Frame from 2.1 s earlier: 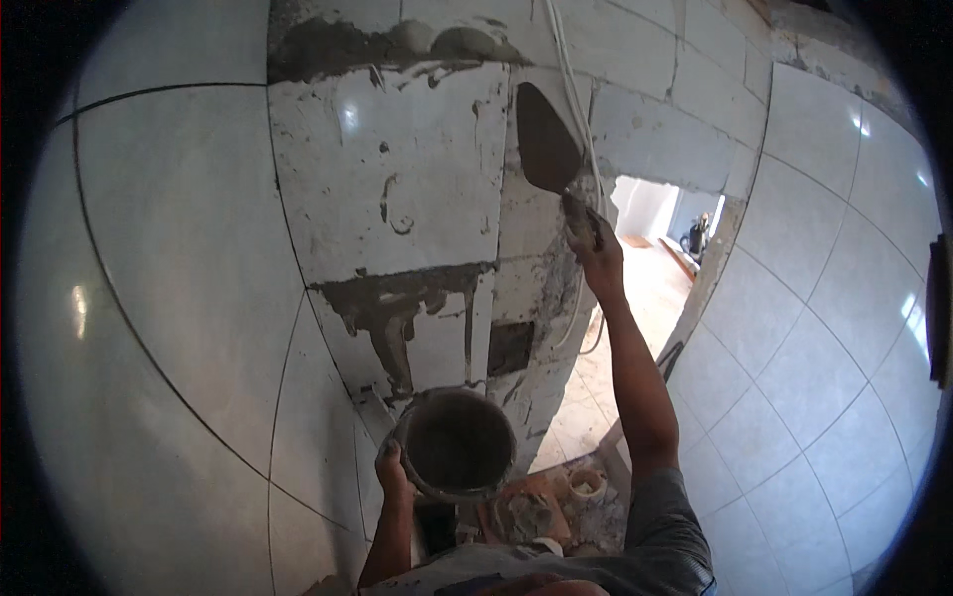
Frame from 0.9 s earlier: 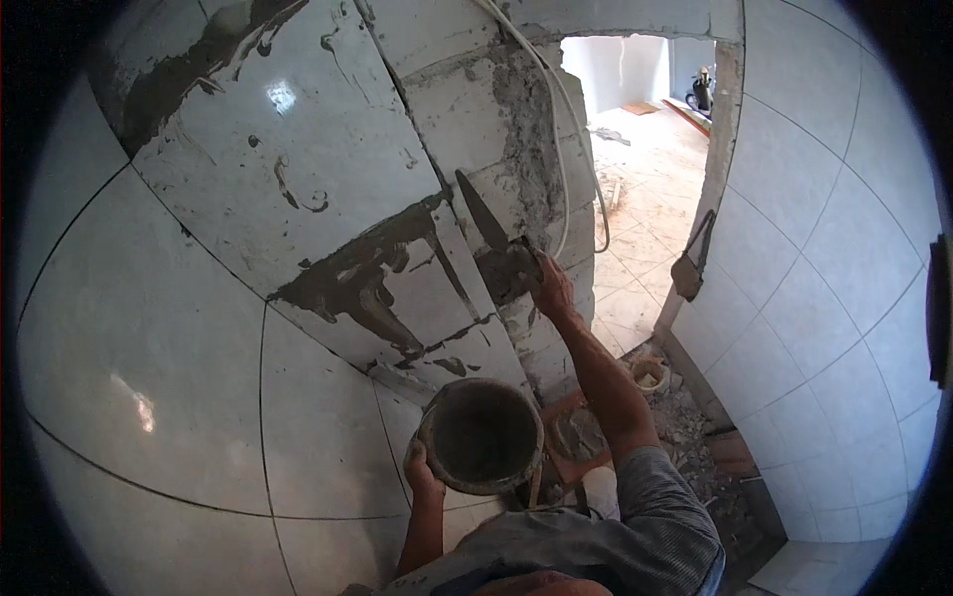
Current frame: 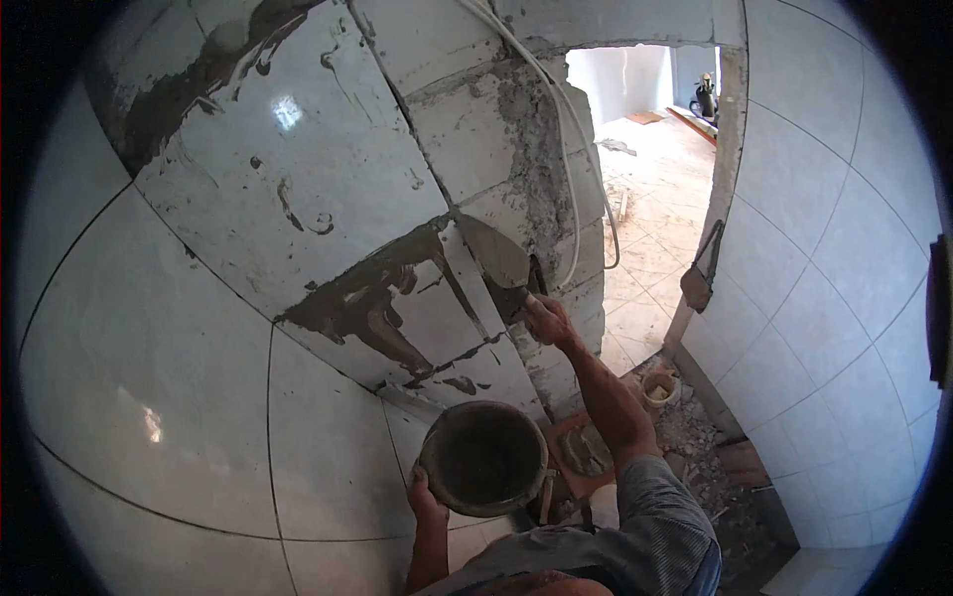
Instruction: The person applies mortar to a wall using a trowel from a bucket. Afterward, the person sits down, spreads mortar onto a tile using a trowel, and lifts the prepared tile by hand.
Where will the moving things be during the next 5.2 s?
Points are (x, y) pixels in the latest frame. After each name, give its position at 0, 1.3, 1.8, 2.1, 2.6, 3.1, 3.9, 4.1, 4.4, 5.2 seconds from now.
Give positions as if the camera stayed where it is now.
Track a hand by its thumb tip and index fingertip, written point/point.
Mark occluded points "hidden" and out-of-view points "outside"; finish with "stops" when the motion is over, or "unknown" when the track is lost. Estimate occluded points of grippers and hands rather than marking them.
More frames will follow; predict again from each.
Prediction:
round mortar bucket: (484, 457) (492, 456) (494, 454) (487, 443) (489, 438) (486, 435) (475, 444) (480, 449) (477, 448) (457, 446)
pointed masonry trowel: (506, 265) (468, 282) (510, 230) (500, 192) (430, 73) (492, 171) (527, 441) (516, 449) (512, 454) (574, 69)
left hand: (420, 467)/(427, 457) (430, 462)/(437, 451) (431, 460)/(439, 452) (424, 455)/(432, 442) (426, 450)/(433, 440) (430, 445)/(437, 439) (426, 449)/(434, 441) (433, 451)/(440, 443) (427, 454)/(435, 443) (398, 462)/(407, 451)
right hand: (530, 298)/(528, 311) (489, 293)/(470, 313) (532, 273)/(525, 285) (527, 256)/(535, 232) (475, 130)/(485, 100) (533, 236)/(534, 201) (563, 459)/(560, 431) (554, 467)/(553, 441) (551, 456)/(548, 432) (509, 62)/(514, 61)

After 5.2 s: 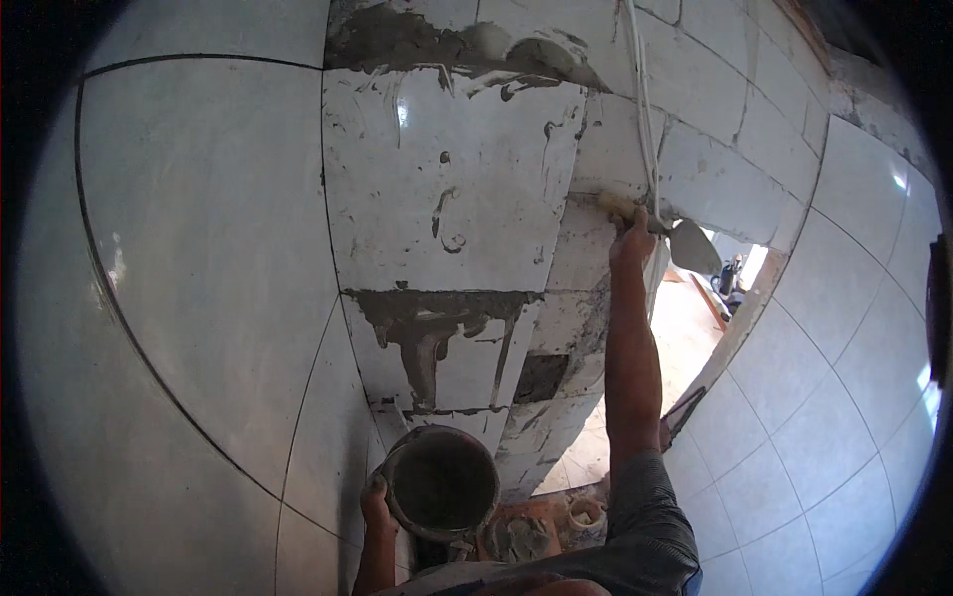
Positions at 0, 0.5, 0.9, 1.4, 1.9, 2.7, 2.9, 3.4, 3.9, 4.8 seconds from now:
round mortar bucket: (441, 483) (438, 481) (434, 481) (441, 485) (428, 492) (431, 501) (432, 503) (435, 504) (447, 491) (475, 468)
pointed masonry trowel: (675, 235) (656, 241) (662, 250) (659, 259) (566, 324) (541, 372) (524, 370) (535, 368) (531, 434) (498, 489)
right hand: (638, 208)/(636, 207) (624, 223)/(620, 225) (624, 228)/(621, 222) (620, 241)/(620, 238) (569, 366)/(584, 351) (551, 403)/(565, 382) (545, 415)/(557, 396) (549, 406)/(561, 386) (561, 471)/(568, 450) (525, 517)/(526, 507)

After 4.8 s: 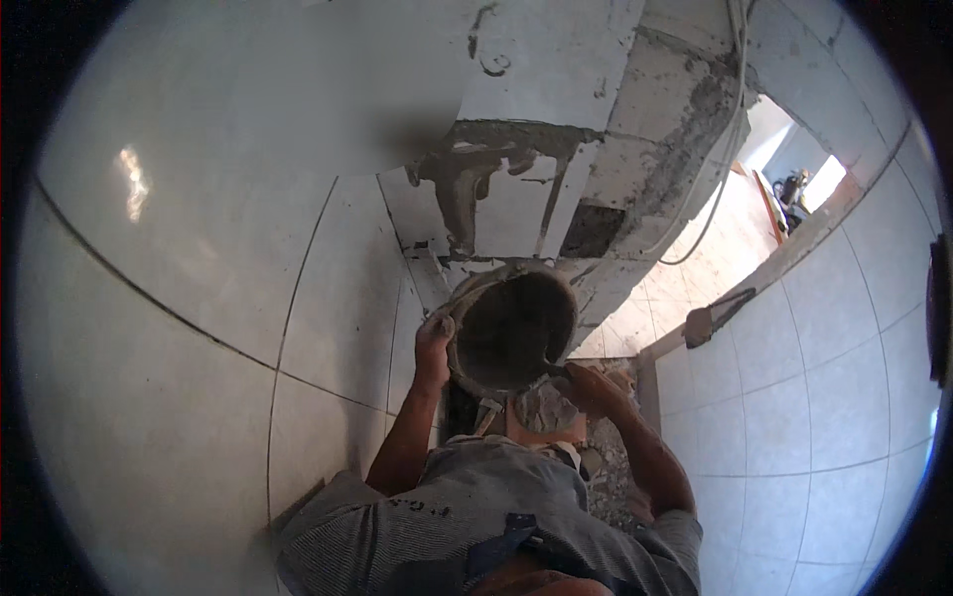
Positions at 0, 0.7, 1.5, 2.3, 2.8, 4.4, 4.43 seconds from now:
round mortar bucket: (511, 328) (464, 346) (446, 404) (451, 395) stops
pointed masonry trowel: (533, 355) (520, 278) (515, 321) (479, 282) (477, 271) (484, 241) (481, 234)
left hand: (447, 318)/(457, 307) (402, 347)/(410, 342) (402, 401)/(406, 399) (400, 403)/(403, 399) (400, 401)/(400, 400) (401, 397)/(406, 389) (401, 396)/(406, 387)
right hand: (557, 392)/(561, 379) (559, 331)/(565, 305) (554, 320)/(556, 318) (511, 310)/(511, 290) (506, 282)/(505, 274) (529, 264)/(528, 241) (528, 260)/(527, 235)

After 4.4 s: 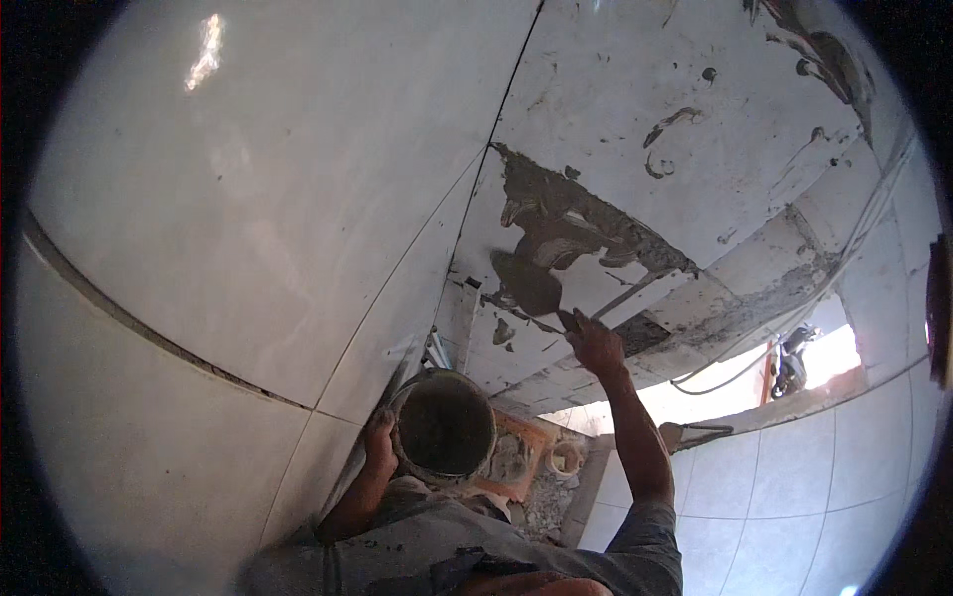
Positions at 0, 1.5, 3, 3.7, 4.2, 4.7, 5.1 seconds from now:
round mortar bucket: (442, 426) (523, 369) (473, 399) (471, 404) (470, 401) (472, 385) (472, 384)
pointed masonry trowel: (536, 292) (608, 368) (667, 304) (619, 287) (582, 249) (553, 364) (601, 381)
left hand: (390, 412)/(396, 403) (464, 343)/(470, 336) (404, 372)/(414, 368) (407, 379)/(415, 374) (408, 375)/(416, 375) (406, 364)/(414, 361) (402, 366)/(410, 355)
right hand: (570, 339)/(578, 314) (627, 409)/(639, 400) (619, 327)/(641, 332) (572, 314)/(588, 318) (545, 289)/(566, 287) (564, 414)/(574, 399) (610, 422)/(620, 407)

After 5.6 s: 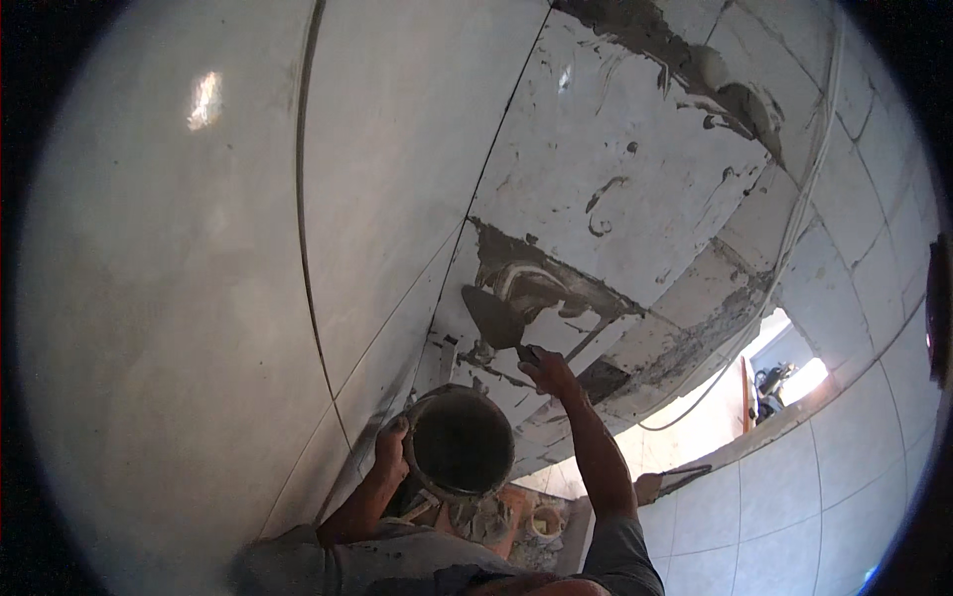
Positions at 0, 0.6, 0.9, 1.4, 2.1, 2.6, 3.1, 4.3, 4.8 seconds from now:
round mortar bucket: (459, 443) (458, 446) (454, 444) (472, 424) (463, 434) (460, 436) (457, 437) (446, 430) (463, 428)
pointed masonry trowel: (500, 326) (507, 290) (551, 298) (531, 421) (609, 368) (606, 353) (575, 341) (456, 287) (523, 427)
left hand: (403, 417)/(408, 416) (401, 417)/(411, 421) (398, 417)/(408, 421) (411, 403)/(415, 399) (401, 410)/(411, 405) (400, 412)/(412, 408) (400, 414)/(409, 409) (399, 408)/(405, 408) (411, 405)/(420, 397)
right hand: (521, 365)/(529, 349) (517, 335)/(521, 332) (556, 345)/(557, 339) (562, 452)/(565, 444) (587, 393)/(587, 394) (575, 385)/(581, 388) (543, 364)/(544, 369) (425, 323)/(442, 325) (528, 478)/(535, 460)

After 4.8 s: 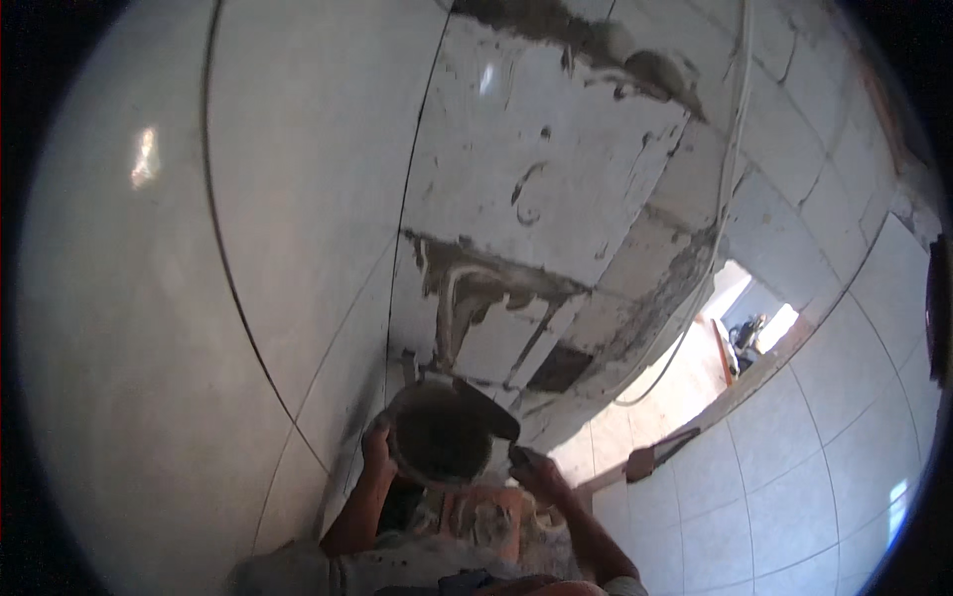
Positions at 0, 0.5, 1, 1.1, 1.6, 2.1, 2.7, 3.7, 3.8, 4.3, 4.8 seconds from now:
round mortar bucket: (439, 434) (486, 430) (491, 449) (494, 449) (488, 456) (498, 442) (497, 438) (508, 433) (509, 429) (491, 398) (471, 385)
pointed masonry trowel: (497, 422) (534, 455) (518, 457) (523, 452) (511, 441) (519, 455) (515, 446) (494, 475) (494, 465) (560, 380) (645, 31)
left hand: (385, 419)/(393, 410) (439, 401)/(446, 397) (455, 415)/(461, 411) (452, 419)/(459, 413) (457, 429)/(463, 420) (461, 409)/(468, 404) (454, 414)/(457, 413) (507, 423)/(507, 413) (499, 414)/(502, 405) (423, 374)/(436, 368) (406, 366)/(417, 360)
right hand: (512, 471)/(516, 452) (559, 495)/(559, 474) (541, 496)/(541, 477) (532, 484)/(535, 469) (519, 490)/(513, 471) (526, 487)/(524, 464) (519, 487)/(521, 468) (507, 505)/(509, 483) (504, 504)/(509, 482) (563, 447)/(577, 429) (663, 91)/(673, 81)

